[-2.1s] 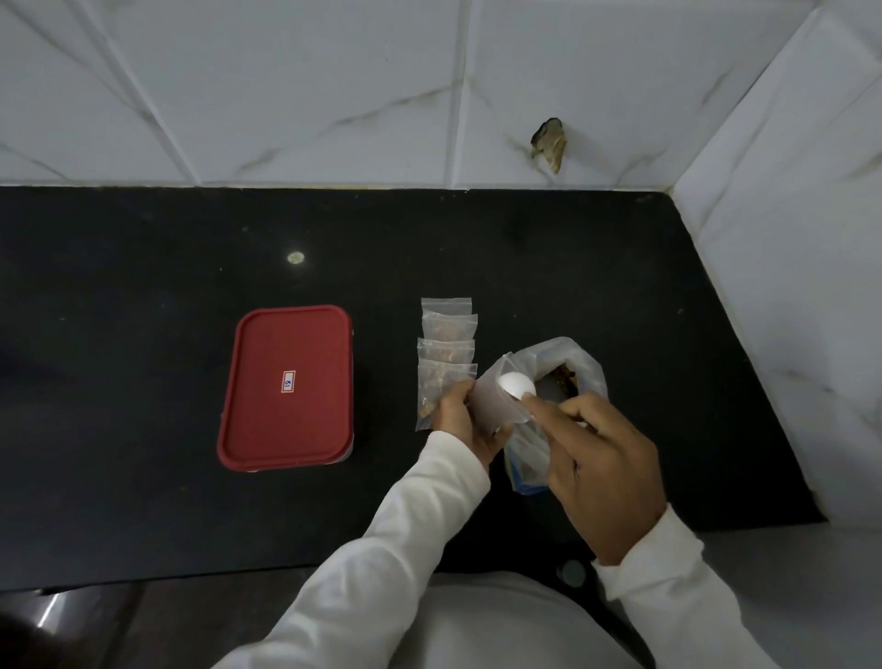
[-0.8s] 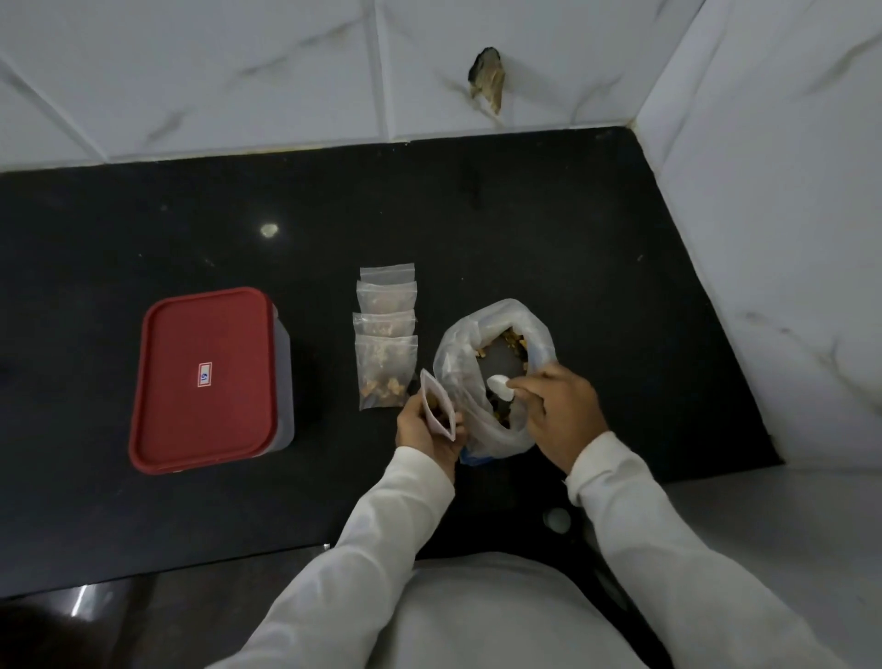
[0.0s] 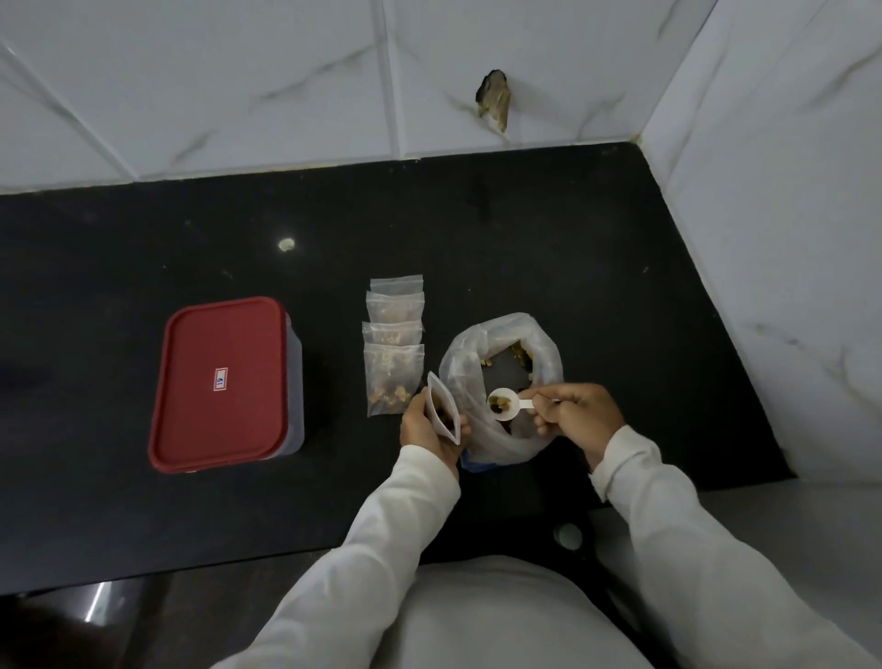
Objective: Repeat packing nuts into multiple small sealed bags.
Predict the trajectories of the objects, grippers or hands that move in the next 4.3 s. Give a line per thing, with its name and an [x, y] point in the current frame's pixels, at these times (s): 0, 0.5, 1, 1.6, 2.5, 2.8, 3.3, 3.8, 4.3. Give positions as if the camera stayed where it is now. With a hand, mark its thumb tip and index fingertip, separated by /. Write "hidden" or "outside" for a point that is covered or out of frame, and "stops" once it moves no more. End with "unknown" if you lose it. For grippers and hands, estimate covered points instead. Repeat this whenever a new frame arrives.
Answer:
white plastic measuring spoon: [507, 404] [510, 377] [450, 392] [420, 381] [525, 382] [505, 387] [489, 402] stops
small clear zip bag: [442, 410] [446, 396] [442, 390] [443, 381] [455, 376] [457, 381] [452, 369] [424, 354] [402, 365]
left hand: [429, 390]/[448, 388] [430, 379]/[439, 381] [423, 376]/[431, 379] [421, 378]/[432, 381] [429, 367]/[434, 373] [432, 372]/[432, 380] [427, 357]/[439, 362] [407, 352]/[413, 352] [391, 340]/[394, 337]
right hand: [537, 405]/[520, 400] [553, 387]/[538, 375] [499, 390]/[482, 377] [477, 409]/[462, 386] [556, 393]/[548, 382] [530, 394]/[526, 385] [518, 377]/[528, 357] [454, 348]/[450, 338] [411, 336]/[414, 320]

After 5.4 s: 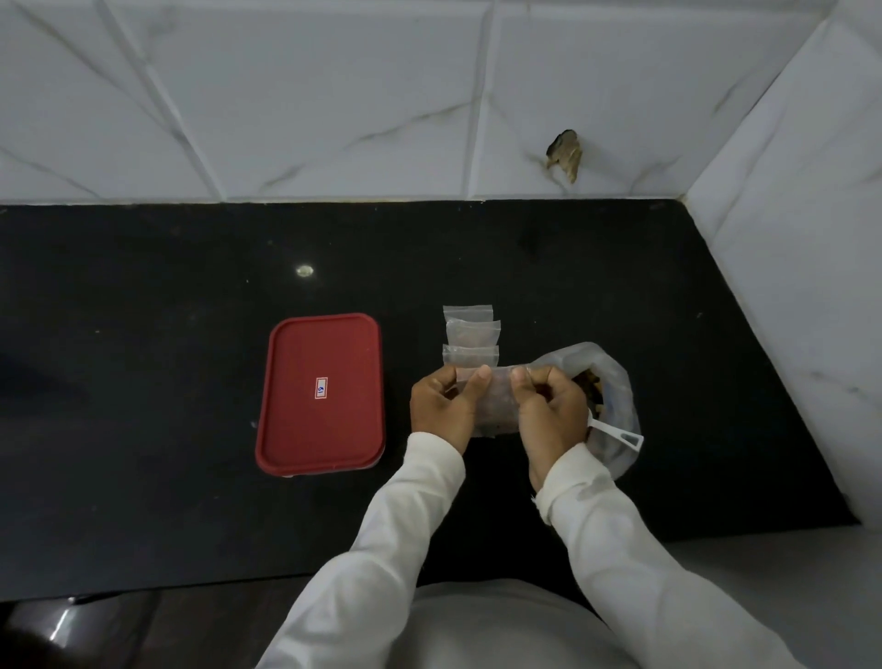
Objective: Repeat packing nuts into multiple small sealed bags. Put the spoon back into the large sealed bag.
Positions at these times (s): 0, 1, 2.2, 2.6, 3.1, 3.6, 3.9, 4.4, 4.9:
white plastic measuring spoon: [595, 423] [595, 423] [595, 423] [596, 413] [600, 414] [540, 393] [458, 410] [431, 405] [424, 400]
small clear zip bag: [495, 400] [496, 425] [478, 419] [482, 411] stops
left hand: [486, 372]/[491, 377] [480, 414]/[481, 411] [477, 417]/[452, 388] [583, 416]/[588, 412] [579, 418]/[575, 412] [518, 402]/[508, 395] [441, 415]/[442, 412] [432, 454]/[437, 431] [426, 460]/[423, 434]
right hand: [517, 367]/[511, 379] [525, 388]/[516, 397] [533, 401]/[541, 381] [589, 431]/[593, 405] [589, 429]/[591, 406] [534, 414]/[545, 397] [457, 439]/[463, 426] [436, 433]/[439, 420] [431, 426]/[428, 422]

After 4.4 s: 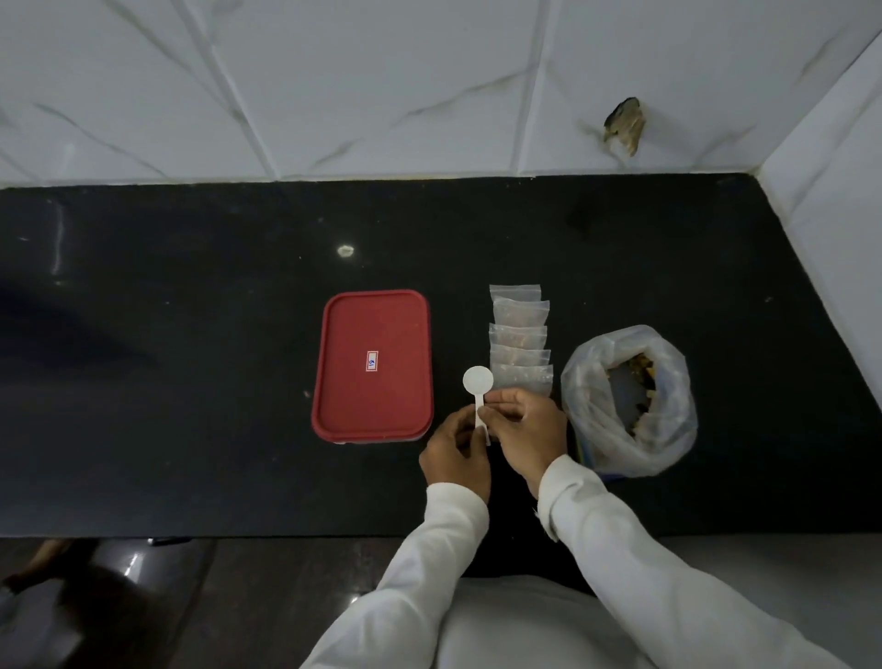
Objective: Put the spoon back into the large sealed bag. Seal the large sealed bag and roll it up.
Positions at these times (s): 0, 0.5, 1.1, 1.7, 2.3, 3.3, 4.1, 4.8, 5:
large blue-zip bag of nuts: [630, 401] [630, 401] [630, 401] [636, 397] [670, 402] [678, 387] [712, 373] [700, 371] [718, 359]
left hand: [477, 430]/[483, 408] [470, 437]/[467, 411] [560, 414]/[561, 396] [618, 409]/[588, 385] [598, 367]/[587, 361] [628, 335]/[641, 323] [697, 308]/[705, 290] [665, 395]/[644, 394] [622, 347]/[632, 347]
right hand: [482, 410]/[484, 398] [476, 404]/[473, 399] [598, 386]/[599, 376] [666, 399]/[668, 389] [697, 390]/[695, 378] [707, 381]/[713, 363] [726, 307]/[746, 304] [780, 294]/[767, 289] [843, 296]/[826, 277]

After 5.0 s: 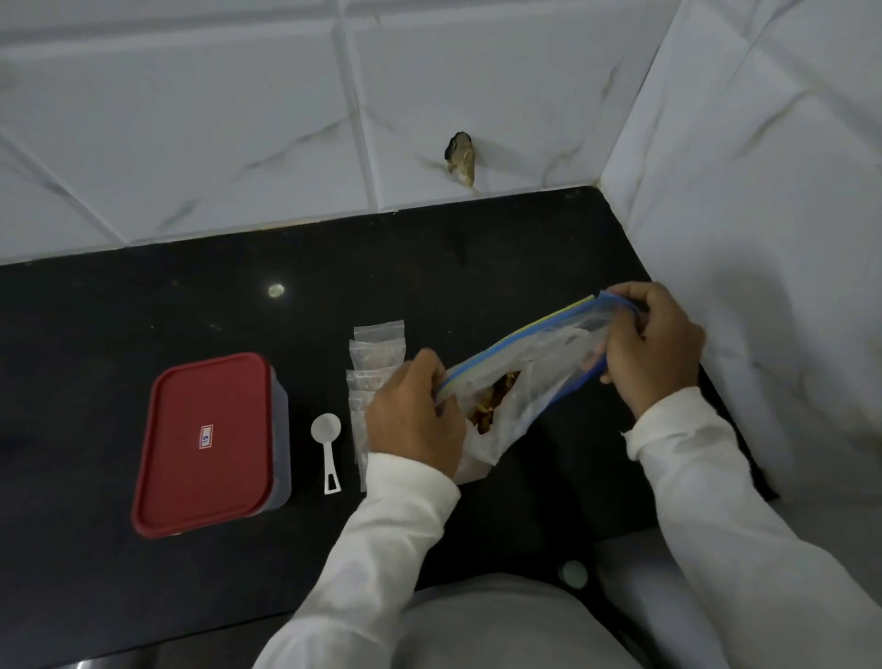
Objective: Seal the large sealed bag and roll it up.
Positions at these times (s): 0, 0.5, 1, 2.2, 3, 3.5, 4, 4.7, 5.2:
large blue-zip bag of nuts: [521, 386] [531, 409] [532, 364] [536, 365] [565, 388] [573, 390] [580, 388] [570, 385] [570, 385]
left hand: [440, 386]/[442, 388] [471, 434]/[463, 431] [464, 335]/[445, 329] [448, 308]/[452, 292] [603, 328]/[604, 323] [603, 310]/[613, 316] [604, 308]/[603, 305] [602, 309]/[608, 298] [611, 325]/[609, 304]
right hand: [624, 309]/[610, 293] [590, 374]/[610, 352] [630, 346]/[647, 323] [677, 314]/[669, 300] [623, 319]/[608, 310] [631, 306]/[620, 311] [640, 312]/[630, 307] [644, 301]/[637, 290] [633, 307]/[624, 289]

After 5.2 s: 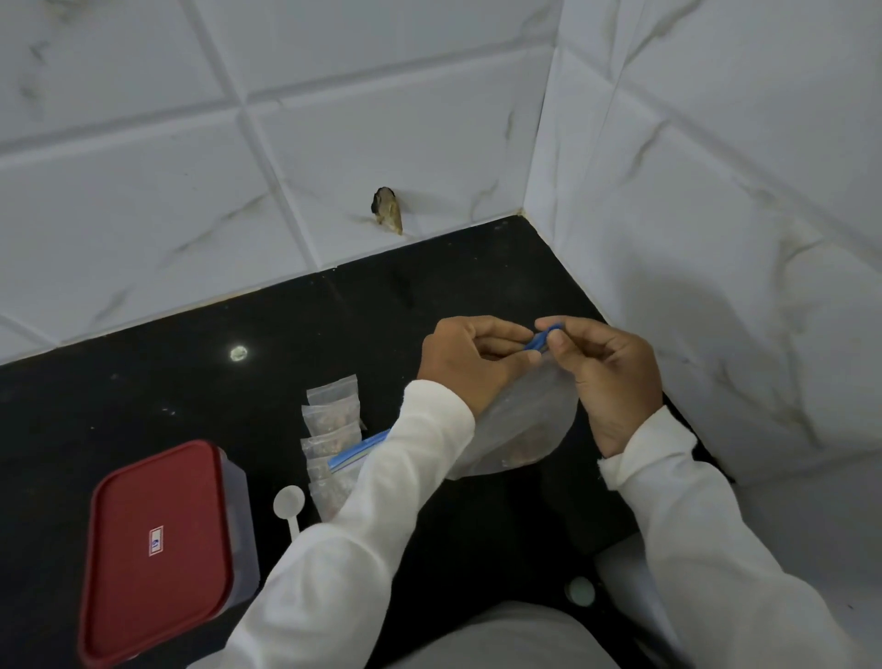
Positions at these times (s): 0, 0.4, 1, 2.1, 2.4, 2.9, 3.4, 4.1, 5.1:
large blue-zip bag of nuts: [507, 422] [511, 420] [490, 422] [475, 423] [477, 418] [471, 413] [464, 409] [467, 413] [484, 431]
left hand: [535, 357]/[531, 337] [533, 347]/[532, 332] [499, 358]/[500, 356] [395, 389]/[385, 371] [396, 380]/[391, 384] [412, 370]/[403, 372] [411, 350]/[394, 354] [466, 353]/[462, 351] [467, 365]/[463, 398]
right hand: [554, 335]/[543, 320] [553, 330]/[546, 336] [550, 330]/[543, 341] [537, 362]/[546, 354] [539, 358]/[552, 348] [529, 338]/[543, 334] [520, 337]/[535, 324] [522, 335]/[538, 317] [488, 364]/[487, 359]

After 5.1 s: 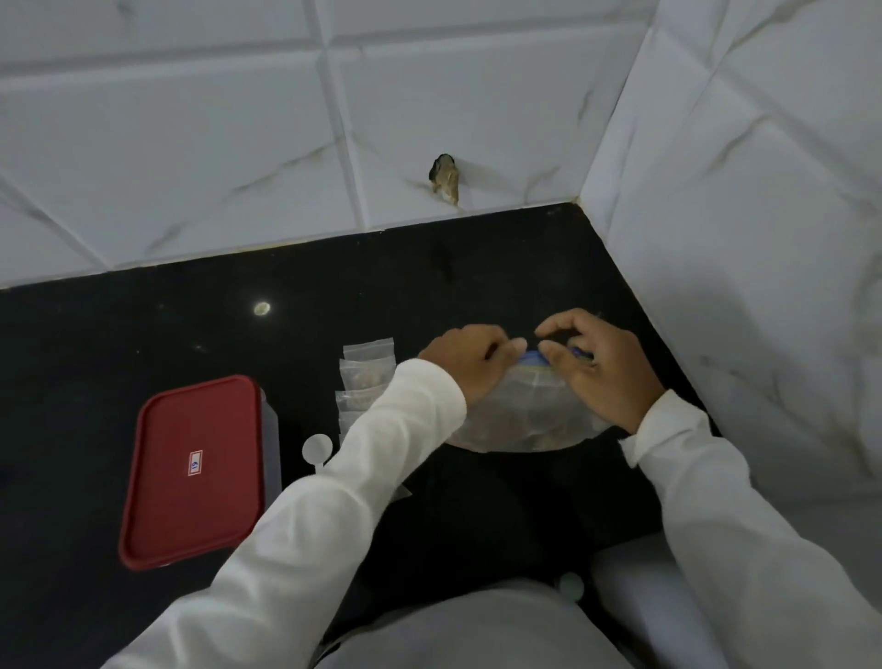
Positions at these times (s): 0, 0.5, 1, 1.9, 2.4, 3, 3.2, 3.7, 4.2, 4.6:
large blue-zip bag of nuts: [526, 407] [530, 417] [524, 425] [512, 442] [513, 446] [512, 447] [510, 448] [508, 443] [507, 439] [508, 430]
left hand: [518, 339]/[510, 372] [527, 370]/[502, 376] [523, 403]/[504, 400] [480, 489]/[492, 463] [496, 466]/[498, 442] [496, 471]/[495, 445] [498, 471]/[489, 451] [463, 500]/[481, 475] [483, 479]/[488, 458] [482, 451]/[497, 423]
right hand: [540, 340]/[540, 336] [543, 392]/[535, 378] [545, 413]/[547, 403] [546, 506]/[540, 470] [535, 494]/[529, 461] [531, 500]/[527, 471] [541, 501]/[529, 475] [533, 492]/[523, 464] [550, 475]/[537, 465] [521, 469]/[522, 451]

